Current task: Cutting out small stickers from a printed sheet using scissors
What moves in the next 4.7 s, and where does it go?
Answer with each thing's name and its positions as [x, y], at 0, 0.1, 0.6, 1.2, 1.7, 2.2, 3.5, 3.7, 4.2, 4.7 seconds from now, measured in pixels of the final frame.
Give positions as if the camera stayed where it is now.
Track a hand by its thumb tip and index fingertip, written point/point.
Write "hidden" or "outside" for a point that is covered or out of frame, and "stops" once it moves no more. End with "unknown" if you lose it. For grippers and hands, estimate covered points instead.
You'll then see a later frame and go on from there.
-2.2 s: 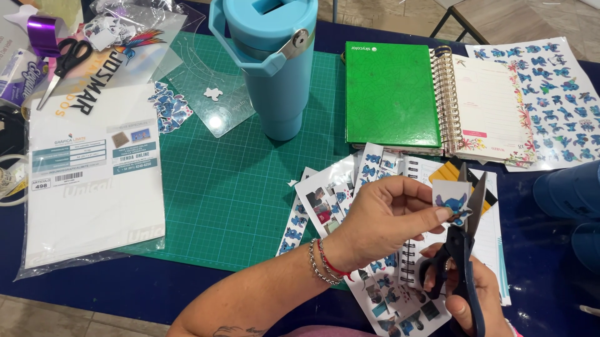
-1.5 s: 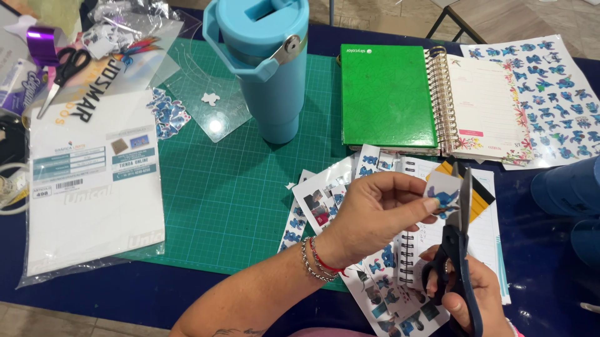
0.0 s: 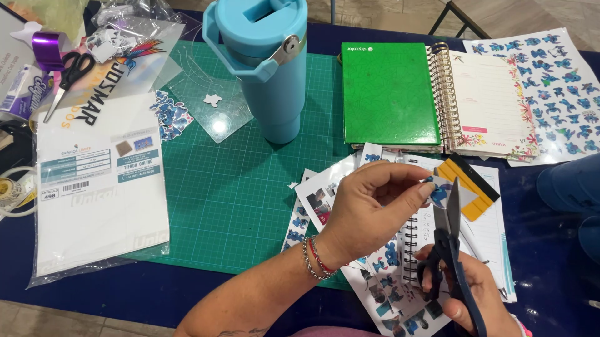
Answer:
large dark-handled scissors: [445, 246] [443, 246] [440, 246] [456, 242] [453, 243] [452, 245] [460, 248] [460, 248] [459, 247] [460, 243]
blue Stitch sticker: [439, 191] [437, 191] [436, 199] [447, 195] [444, 195] [444, 202] [459, 219] [465, 219] [470, 217] [463, 212]
left hand: [427, 190]/[427, 179] [426, 190]/[428, 177] [428, 196]/[438, 184] [437, 204]/[436, 184] [431, 198]/[435, 180] [430, 200]/[440, 184] [447, 213]/[439, 209] [450, 215]/[443, 214] [454, 217]/[447, 221] [445, 211]/[443, 210]
right hand: [451, 302]/[421, 258] [449, 303]/[420, 259] [448, 306]/[415, 258] [456, 300]/[433, 263] [457, 304]/[431, 264] [456, 305]/[438, 283] [456, 307]/[433, 260] [454, 305]/[435, 263] [448, 298]/[429, 254] [451, 298]/[437, 261]

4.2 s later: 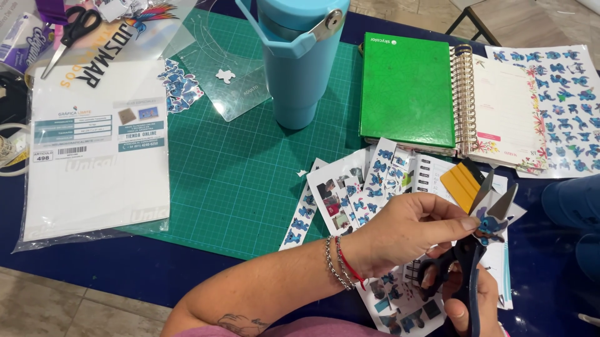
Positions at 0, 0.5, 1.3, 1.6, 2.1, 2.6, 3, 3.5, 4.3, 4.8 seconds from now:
blue Stitch sticker: [489, 225] [481, 219] [463, 203] [458, 193] [458, 189] [461, 198] stops
left hand: [474, 223]/[465, 226] [464, 216]/[460, 216] [462, 212]/[451, 183] [454, 200]/[447, 180] [451, 192]/[445, 179] [456, 201]/[449, 190] [456, 202]/[450, 193] [452, 196]/[446, 179] [453, 206]/[458, 186] [451, 202]/[458, 181]
right hand: [455, 302]/[434, 257] [456, 303]/[441, 265] [452, 300]/[434, 261] [452, 300]/[439, 266] [452, 304]/[433, 269] [457, 303]/[440, 272] [456, 303]/[433, 263] [454, 301]/[436, 268] [460, 304]/[431, 271] [457, 306]/[442, 274]

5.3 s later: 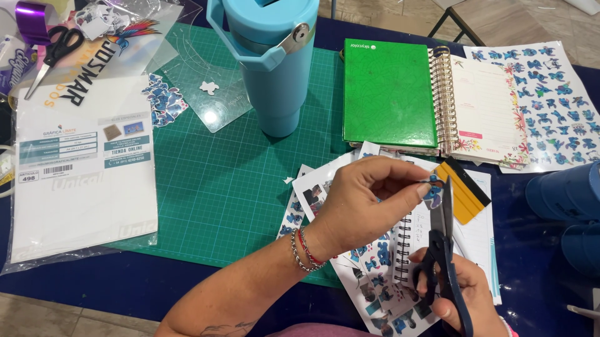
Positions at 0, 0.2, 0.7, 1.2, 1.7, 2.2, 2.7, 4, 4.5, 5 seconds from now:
large dark-handled scissors: [440, 246] [441, 245] [436, 247] [445, 245] [449, 245] [452, 247] [452, 252] [445, 246] hidden hidden
blue Stitch sticker: [433, 191] [437, 199] [431, 200] [441, 205] [447, 207] [453, 212] [458, 218] [434, 203] [266, 156] [155, 99]
left hand: [425, 191]/[429, 177] [428, 196]/[433, 187] [426, 195]/[431, 188] [436, 205]/[435, 191] [438, 204]/[439, 193] [442, 213]/[433, 204] [449, 220]/[436, 212] [425, 198]/[432, 193] [263, 149]/[268, 146] [167, 101]/[167, 95]
right hand: [441, 305]/[416, 259] [441, 302]/[422, 274] [437, 304]/[414, 264] [442, 301]/[427, 270] [446, 302]/[428, 265] [445, 302]/[427, 255] [444, 304]/[423, 260] [443, 301]/[424, 267] unknown

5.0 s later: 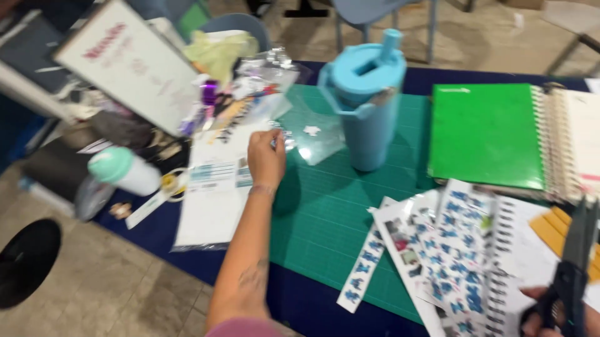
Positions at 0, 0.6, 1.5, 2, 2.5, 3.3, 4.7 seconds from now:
large dark-handled scissors: hidden [581, 286] [589, 286] [586, 287] [587, 289] [573, 290] [539, 281]
square Stitch sticker with teal base: hidden hidden hidden hidden hidden [462, 275] [520, 225]
long white-backed sticker strip: [450, 234] [450, 234] [412, 252] [396, 210] stops
wide white-backed sticker strip: hidden [507, 233] [507, 233] [453, 220] [414, 202] stops
left hand: [285, 142]/[285, 137] [434, 249]/[426, 219] [437, 290]/[452, 241] [453, 289]/[482, 297] [434, 273]/[454, 280] [465, 277]/[463, 259] [522, 230]/[524, 219]

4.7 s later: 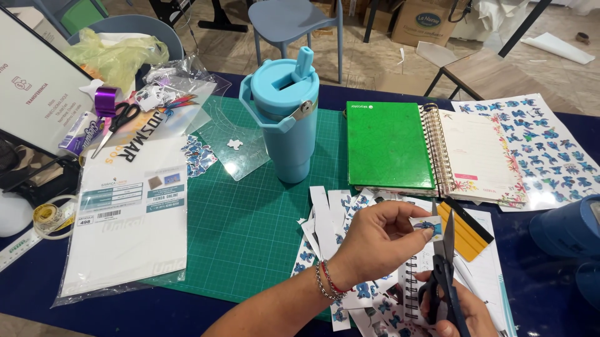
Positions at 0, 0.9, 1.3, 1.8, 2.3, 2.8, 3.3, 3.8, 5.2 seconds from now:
large dark-handled scissors: [442, 271] [442, 271] [443, 272] [443, 272] [444, 273] [446, 274] [451, 272] [449, 273] [454, 276]
left hand: [430, 232]/[430, 222] [423, 227]/[420, 199] [426, 230]/[429, 220] [425, 232]/[428, 219] [425, 232]/[428, 220] [425, 233]/[429, 220] [434, 240]/[428, 222] [425, 231]/[415, 212] [430, 238]/[417, 214]
right hand: [440, 318]/[419, 278] [440, 324]/[432, 298] [440, 327]/[422, 289] [439, 327]/[419, 281] [439, 327]/[422, 289] [440, 325]/[424, 288] [447, 321]/[424, 284] [445, 323]/[428, 293] [452, 328]/[428, 288]

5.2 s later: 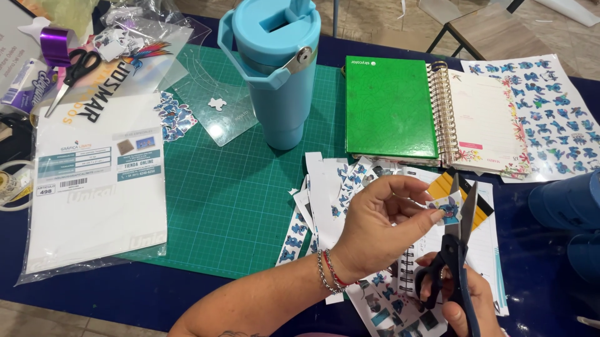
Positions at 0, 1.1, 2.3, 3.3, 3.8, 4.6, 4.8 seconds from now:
large dark-handled scissors: [454, 251] [453, 251] [452, 251] [449, 254] [444, 255] stops
left hand: [438, 217]/[425, 189] [436, 213]/[423, 183] [439, 218]/[437, 202] [433, 210]/[433, 195] stops
right hand: [449, 305]/[424, 261] [449, 301]/[430, 269] [446, 302]/[419, 261] [444, 307]/[430, 275] [446, 309]/[417, 265] stops

